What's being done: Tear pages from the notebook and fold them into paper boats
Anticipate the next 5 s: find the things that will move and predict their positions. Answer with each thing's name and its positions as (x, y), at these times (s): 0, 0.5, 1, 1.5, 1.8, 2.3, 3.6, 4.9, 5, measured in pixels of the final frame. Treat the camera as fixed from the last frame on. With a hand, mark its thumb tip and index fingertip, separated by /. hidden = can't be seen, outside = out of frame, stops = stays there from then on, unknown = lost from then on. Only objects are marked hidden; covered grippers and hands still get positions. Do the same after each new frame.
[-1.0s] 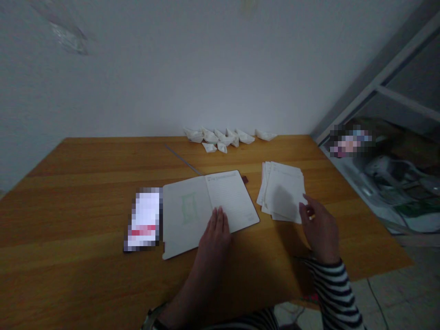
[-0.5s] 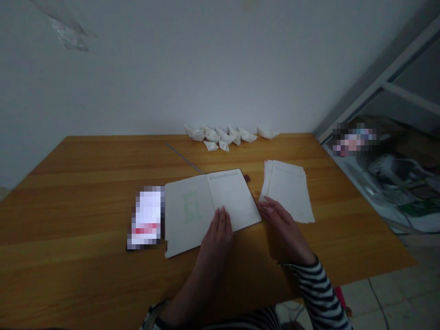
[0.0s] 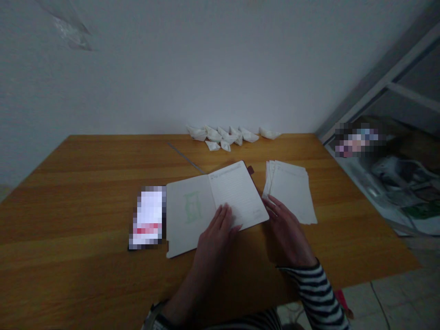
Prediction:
brown-covered notebook: (213, 205) (207, 206) (178, 209) (211, 206) (208, 206) (210, 206) (214, 206) stops
left hand: (234, 227)/(232, 210) (222, 229)/(213, 204) unknown
right hand: (275, 206)/(266, 197) (239, 212)/(232, 196) (178, 238)/(196, 198) (241, 226)/(241, 199) (207, 242)/(207, 211) (209, 246)/(212, 210) (253, 193)/(242, 195) (181, 247)/(178, 224) (184, 244)/(178, 225)

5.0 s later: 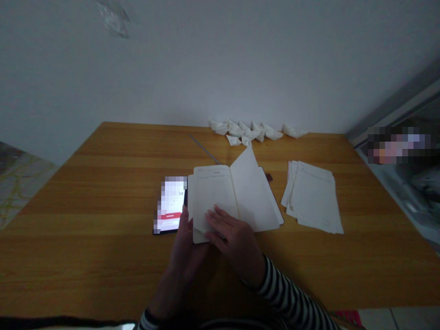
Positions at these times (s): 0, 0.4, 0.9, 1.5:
left hand: (190, 208)/(208, 203) (218, 210)/(219, 203) (220, 213)/(213, 197) (224, 209)/(228, 206)
right hand: (206, 235)/(200, 216) (262, 216)/(264, 199) (247, 223)/(244, 199) (240, 220)/(238, 193)

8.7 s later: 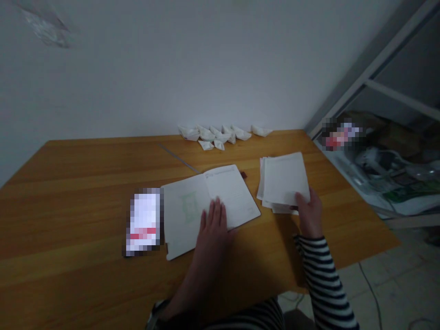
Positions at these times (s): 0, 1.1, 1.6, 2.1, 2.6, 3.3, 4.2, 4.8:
white notebook sheet: hidden (232, 192) (232, 195) (229, 203) (231, 206) stops
left hand: (230, 226)/(223, 206) (221, 226)/(216, 206) (205, 198)/(201, 184) (205, 198)/(203, 184) (205, 198)/(201, 185) stops
right hand: (296, 191)/(299, 184) (235, 169)/(231, 179) (229, 172)/(230, 179) (230, 182)/(229, 189) (234, 186)/(236, 196) (235, 187)/(237, 196) (236, 195)/(235, 202) (236, 203)/(236, 206)

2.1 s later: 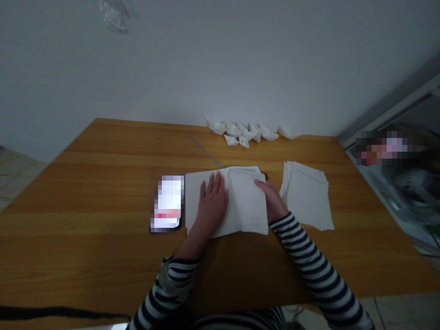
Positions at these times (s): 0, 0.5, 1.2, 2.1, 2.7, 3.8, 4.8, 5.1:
white notebook sheet: (249, 201) (250, 205) (251, 202) (251, 205) (253, 204) (258, 203) (260, 206) (262, 208)
right hand: (253, 181)/(251, 187) (257, 185)/(255, 195) (257, 186)/(258, 196) (257, 194)/(253, 201) (257, 202)/(255, 205) (266, 209)/(263, 212) (265, 223)/(265, 227) (265, 225)/(264, 231)

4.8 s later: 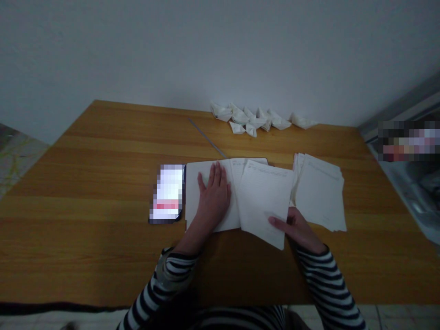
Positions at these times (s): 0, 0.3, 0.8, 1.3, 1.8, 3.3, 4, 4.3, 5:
white notebook sheet: (265, 202) (267, 204) (271, 207) (272, 209) (275, 210) (282, 211) (292, 217) (379, 179) (318, 192)
left hand: (227, 185)/(225, 168) (227, 185)/(224, 168) (227, 185)/(225, 168) (228, 184)/(225, 168) (227, 184)/(224, 169) (228, 184)/(225, 168) (228, 184)/(225, 168) (238, 192)/(236, 175) (253, 217)/(252, 201)
right hand: (270, 220)/(270, 224) (269, 222)/(268, 228) (274, 223)/(272, 226) (274, 231)/(273, 217) (276, 232)/(276, 216) (279, 234)/(276, 219) (291, 241)/(288, 226) (349, 209)/(344, 202) (332, 206)/(342, 200)

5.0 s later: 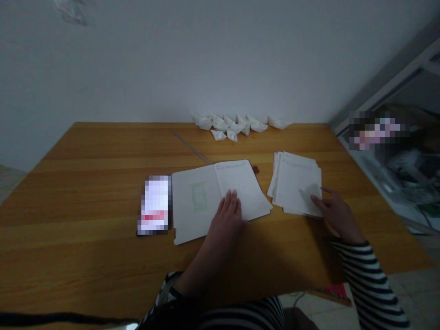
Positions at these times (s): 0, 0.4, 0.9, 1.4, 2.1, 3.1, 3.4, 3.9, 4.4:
left hand: (242, 217)/(239, 202) (227, 216)/(229, 226) (223, 222)/(218, 197) (189, 213)/(189, 205) (186, 221)/(183, 209) (185, 179)/(185, 193) (183, 180)/(185, 194) (181, 180)/(185, 192) (194, 195)/(196, 204)
right hand: (312, 196)/(321, 190) (282, 192)/(272, 192) (250, 163)/(232, 173) (205, 231)/(206, 195) (223, 193)/(215, 177) (217, 160)/(219, 167) stops

